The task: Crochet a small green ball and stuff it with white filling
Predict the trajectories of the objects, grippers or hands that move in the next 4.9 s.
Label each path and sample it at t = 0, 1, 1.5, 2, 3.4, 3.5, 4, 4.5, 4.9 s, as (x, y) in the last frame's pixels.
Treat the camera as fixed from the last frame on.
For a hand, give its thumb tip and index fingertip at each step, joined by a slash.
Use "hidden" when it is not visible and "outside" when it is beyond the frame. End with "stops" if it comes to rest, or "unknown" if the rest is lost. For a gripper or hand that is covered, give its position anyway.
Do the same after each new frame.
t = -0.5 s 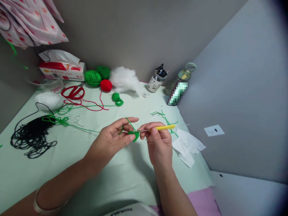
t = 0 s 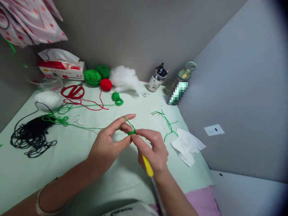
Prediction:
yellow-handled crochet hook: (146, 163) (162, 134) (162, 127) (158, 149) (163, 127) (162, 128) (163, 128) (143, 166) (161, 136)
small green crochet piece: (132, 133) (133, 137) (134, 137) (130, 135) (129, 140) (131, 141) (133, 137) (133, 134) (136, 139)
loose tangled green yarn: (63, 121) (63, 121) (63, 121) (63, 121) (77, 128) stops
left hand: (135, 133)/(135, 117) (135, 130)/(138, 120) (139, 138)/(139, 121) (133, 135)/(139, 130) (134, 134)/(143, 125) (136, 136)/(142, 125) (138, 136)/(139, 121) (136, 134)/(137, 117) (137, 134)/(140, 121)
right hand: (139, 142)/(130, 138) (150, 132)/(145, 131) (153, 126)/(147, 130) (141, 142)/(134, 141) (156, 127)/(150, 131) (154, 128)/(148, 132) (154, 128)/(149, 131) (138, 142)/(130, 140) (149, 132)/(142, 132)

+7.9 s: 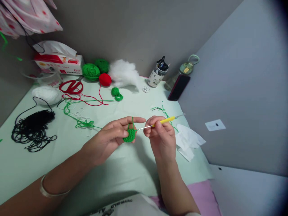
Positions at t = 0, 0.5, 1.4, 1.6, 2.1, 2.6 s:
yellow-handled crochet hook: (163, 121) (156, 126) (152, 146) (150, 155) (113, 117) (122, 127)
small green crochet piece: (130, 136) (134, 136) (128, 190) (123, 169) (103, 128) (109, 137)
loose tangled green yarn: (85, 124) (84, 124) (49, 207) (49, 207) (69, 141) (86, 134)
left hand: (132, 132)/(145, 120) (136, 124)/(143, 119) (129, 172)/(139, 171) (126, 157)/(130, 153) (104, 122)/(103, 120) (110, 130)/(110, 128)
right hand: (157, 120)/(151, 125) (142, 126)/(138, 125) (130, 137)/(128, 129) (129, 126)/(129, 123) (165, 111)/(164, 111) (172, 105)/(168, 102)

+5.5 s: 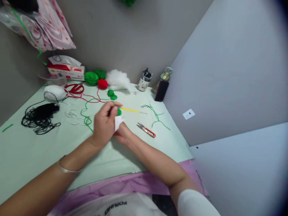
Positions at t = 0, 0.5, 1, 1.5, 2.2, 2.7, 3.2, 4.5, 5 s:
yellow-handled crochet hook: (130, 110) (129, 112) (84, 87) (89, 95) (106, 106) (121, 118) (139, 131) (140, 138) (157, 126)
small green crochet piece: (118, 112) (116, 116) (73, 97) (78, 104) (94, 111) (109, 121) (127, 133) (125, 132) (156, 134)
crumpled white tissue: hidden (150, 130) (164, 133) (107, 127) (158, 124) (165, 120) stops
loose tangled green yarn: (87, 120) (121, 127) (93, 122) (97, 122) (97, 122) (97, 122) (97, 122) (97, 122) (108, 120)
left hand: (119, 110)/(126, 109) (116, 110)/(119, 110) (74, 91)/(71, 89) (79, 97)/(77, 96) (96, 105)/(98, 104) (114, 115)/(116, 116) (129, 130)/(131, 122) (128, 133)/(127, 118) (111, 122)/(107, 118)

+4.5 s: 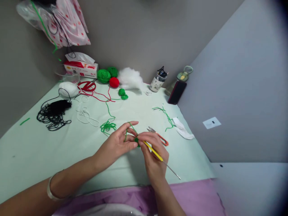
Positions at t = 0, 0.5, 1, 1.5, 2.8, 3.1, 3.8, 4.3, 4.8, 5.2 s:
yellow-handled crochet hook: (154, 151) (179, 141) hidden hidden (222, 148) (225, 147) (170, 145) (169, 148) (175, 158) (167, 153)
small green crochet piece: (137, 141) (177, 151) (233, 150) (212, 144) (227, 141) (234, 143) (149, 156) (151, 157) (149, 163) (142, 150)
loose tangled green yarn: (108, 127) (118, 124) (121, 95) (133, 139) (144, 131) (105, 111) (88, 109) stops
left hand: (140, 144)/(139, 124) (121, 127)/(117, 123) (58, 69)/(64, 73) (94, 105)/(95, 96) (136, 125)/(137, 126) (103, 104)/(102, 106) (136, 116)/(150, 108) (122, 121)/(122, 108) (127, 110)/(142, 147) (137, 144)/(145, 129)
right hand: (140, 141)/(138, 139) (178, 141)/(172, 141) (226, 141)/(238, 144) (210, 140)/(216, 137) (225, 137)/(230, 138) (233, 141)/(236, 140) (156, 147)/(155, 146) (159, 148)/(158, 149) (158, 156)/(158, 156) (148, 148)/(149, 148)

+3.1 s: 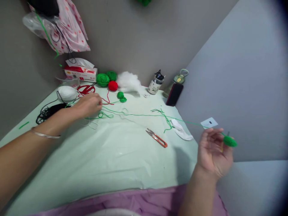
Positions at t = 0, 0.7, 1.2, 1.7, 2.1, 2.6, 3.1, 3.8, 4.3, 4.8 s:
yellow-handled crochet hook: (222, 146) (165, 143) (165, 146) (170, 154) (163, 152) (157, 150) (158, 148) (162, 140) (162, 156) (157, 157)
small green crochet piece: (230, 142) (145, 154) (148, 156) (145, 160) (139, 149) (135, 149) (136, 149) (131, 144) (129, 144) (132, 144)
loose tangled green yarn: (104, 113) (87, 111) stops
left hand: (102, 106)/(101, 108) (132, 115)/(147, 108) (120, 122)/(120, 109) (124, 110)/(139, 146) (135, 144)/(142, 129) (138, 151)/(135, 121) (138, 149)/(131, 116) (136, 145)/(131, 121) (133, 144)/(131, 120) (136, 141)/(129, 120)
right hand: (230, 140)/(233, 139) (152, 145)/(151, 144) (155, 147)/(154, 147) (154, 154)/(154, 154) (145, 147)/(146, 147) (143, 147)/(140, 144) (144, 146)/(140, 144) (152, 139)/(147, 141) (144, 150)/(136, 150) (141, 151)/(133, 149)

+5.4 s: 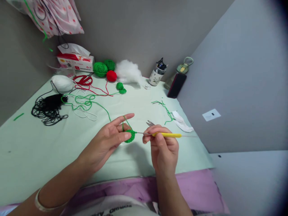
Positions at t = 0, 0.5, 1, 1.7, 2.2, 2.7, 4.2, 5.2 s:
yellow-handled crochet hook: (167, 135) (159, 148) (161, 131) (168, 132) (162, 175) (159, 175) (167, 149) (164, 136)
small green crochet piece: (130, 136) (134, 137) (138, 138) (133, 138) (130, 135) (132, 137) (131, 138) (132, 140)
left hand: (134, 131)/(134, 114) (135, 130)/(138, 118) (137, 136)/(141, 120) (136, 136)/(138, 120) (132, 135)/(135, 119) (135, 133)/(134, 117) (135, 135)/(134, 117) (135, 135)/(139, 121)
right hand: (158, 131)/(150, 133) (145, 138)/(139, 131) (151, 129)/(145, 128) (157, 132)/(148, 133) (141, 150)/(135, 147) (142, 149)/(135, 147) (150, 141)/(143, 138) (150, 134)/(144, 135)

